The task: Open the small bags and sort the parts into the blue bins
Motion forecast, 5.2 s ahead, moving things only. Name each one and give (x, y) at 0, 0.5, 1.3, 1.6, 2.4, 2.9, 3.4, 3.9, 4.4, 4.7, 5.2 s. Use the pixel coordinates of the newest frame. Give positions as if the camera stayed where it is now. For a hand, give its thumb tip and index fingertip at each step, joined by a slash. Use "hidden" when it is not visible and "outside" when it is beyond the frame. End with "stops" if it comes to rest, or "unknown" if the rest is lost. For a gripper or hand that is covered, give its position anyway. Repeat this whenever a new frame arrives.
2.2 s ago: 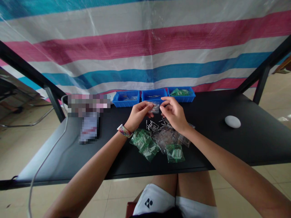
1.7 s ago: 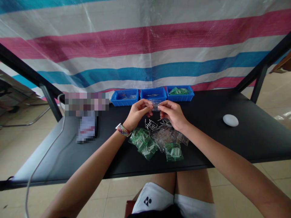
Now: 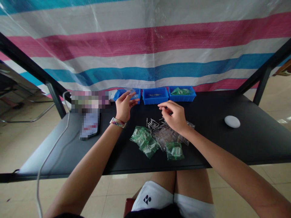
small clear bag of parts: (191, 126) (191, 126) (192, 121) (174, 115) (163, 109) (162, 109) (164, 109) (163, 109) (152, 97) (134, 93) hidden
left hand: (133, 94)/(131, 92) (136, 97)/(135, 96) (147, 103)/(147, 102) (150, 103)/(153, 107) (161, 112)/(157, 112) (161, 111)/(159, 108) (161, 110)/(159, 114) (162, 112)/(161, 111) (152, 100)/(149, 103) (135, 91)/(133, 94) (131, 95)/(127, 90)
right hand: (163, 108)/(158, 109) (176, 107)/(177, 108) (190, 120)/(192, 119) (176, 113)/(179, 112) (165, 109)/(168, 109) (163, 111)/(164, 108) (166, 110)/(163, 111) (163, 109)/(165, 105) (166, 107)/(166, 103) (168, 108)/(166, 104) (169, 108)/(167, 106)

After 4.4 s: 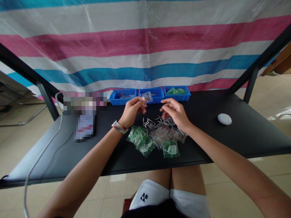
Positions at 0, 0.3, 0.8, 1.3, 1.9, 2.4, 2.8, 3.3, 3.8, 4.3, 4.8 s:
small clear bag of parts: (147, 97) (129, 94) hidden hidden hidden hidden hidden hidden hidden hidden hidden
small clear bag of parts: hidden hidden (162, 131) (162, 131) (161, 130) (159, 110) (157, 106) (157, 107) (157, 108) (155, 106) (132, 93)
left hand: (147, 100)/(145, 103) (131, 91)/(128, 94) (127, 95)/(123, 90) (135, 100)/(135, 97) (137, 101)/(136, 96) (153, 108)/(151, 115) (156, 111)/(152, 113) (156, 110)/(152, 113) (156, 109)/(151, 111) (153, 106)/(152, 111) (135, 94)/(132, 96)
right hand: (162, 107)/(161, 103) (163, 107)/(162, 104) (164, 108)/(162, 105) (161, 125)/(162, 123) (160, 128)/(161, 129) (162, 107)/(164, 108) (160, 109)/(162, 107) (159, 109)/(163, 110) (160, 109)/(163, 109) (162, 107)/(160, 107) (163, 109)/(159, 108)

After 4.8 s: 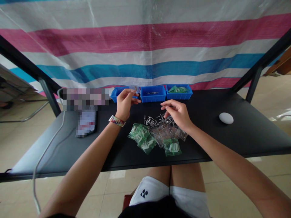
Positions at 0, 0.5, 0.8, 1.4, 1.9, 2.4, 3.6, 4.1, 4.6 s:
small clear bag of parts: (165, 132) (165, 132) (165, 132) (164, 133) (162, 119) (161, 108) (158, 104) (157, 102) (126, 93)
left hand: (137, 91)/(134, 94) (128, 94)/(129, 91) (131, 95)/(133, 94) (137, 98)/(140, 97) (139, 98)/(142, 98) (161, 113)/(157, 112) (156, 104)/(154, 102) (154, 104)/(152, 103) (126, 88)/(122, 90)
right hand: (165, 106)/(161, 106) (163, 110)/(160, 111) (160, 123)/(159, 124) (163, 133)/(164, 133) (161, 116)/(164, 116) (164, 102)/(168, 104) (164, 106)/(160, 102) (165, 107)/(159, 100) (161, 115)/(158, 115)

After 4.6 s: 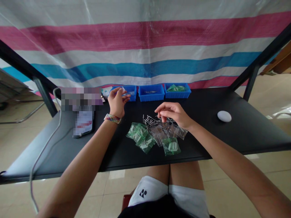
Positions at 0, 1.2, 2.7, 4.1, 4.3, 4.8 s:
small green bag of parts: (171, 146) (170, 137) (159, 102) (166, 96) (178, 87) (176, 86)
left hand: (124, 87)/(120, 89) (132, 94)/(129, 92) (156, 104)/(152, 106) (152, 100)/(152, 99) (151, 100)/(151, 100) (150, 101)/(150, 101)
right hand: (159, 114)/(156, 113) (167, 135)/(168, 132) (162, 103)/(165, 104) (171, 96)/(169, 95) (182, 91)/(179, 86) (180, 94)/(178, 88)

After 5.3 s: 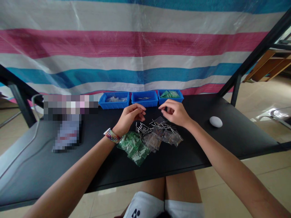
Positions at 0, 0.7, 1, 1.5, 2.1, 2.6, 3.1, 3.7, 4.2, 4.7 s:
small clear bag of parts: (158, 133) (157, 132) (154, 111) (152, 113) (152, 108) (150, 108) (119, 92) hidden hidden hidden
left hand: (144, 110)/(145, 110) (144, 108)/(145, 110) (147, 108)/(149, 112) (151, 113)/(147, 115) (147, 109)/(146, 106) (148, 112)/(147, 110) (121, 95)/(118, 96) (114, 99)/(110, 96) (135, 103)/(134, 102) (152, 116)/(148, 117)
right hand: (163, 112)/(159, 110) (153, 130)/(157, 129) (156, 110)/(160, 111) (154, 113)/(156, 113) (158, 111)/(152, 109) (157, 115)/(150, 112) (154, 126)/(153, 126) (155, 125)/(153, 128) (154, 113)/(155, 113) (154, 112)/(156, 112)

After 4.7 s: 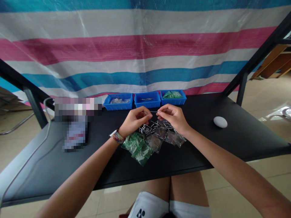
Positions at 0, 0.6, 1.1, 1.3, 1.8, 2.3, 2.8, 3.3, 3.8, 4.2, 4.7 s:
thin metal screw: (154, 112) (154, 113) (144, 103) (138, 101) hidden hidden hidden hidden hidden hidden hidden
small green bag of parts: hidden (138, 144) (138, 144) (138, 144) (138, 144) (138, 144) (139, 142) (142, 126) (152, 111) stops
left hand: (155, 116)/(151, 117) (154, 115)/(150, 118) (143, 104)/(141, 110) (136, 101)/(136, 106) (135, 102)/(137, 107) (137, 137)/(139, 136) (137, 138)/(139, 136) (141, 126)/(138, 123) (152, 116)/(151, 115) (151, 114)/(146, 113) (150, 113)/(147, 108)
right hand: (157, 113)/(159, 112) (156, 114)/(158, 113) (158, 114)/(159, 110) (159, 112)/(159, 110) (158, 118)/(157, 117) (155, 124)/(153, 126) (155, 123)/(153, 125) (155, 123)/(154, 124) (156, 114)/(159, 114) (158, 113)/(159, 110) (157, 114)/(157, 108)

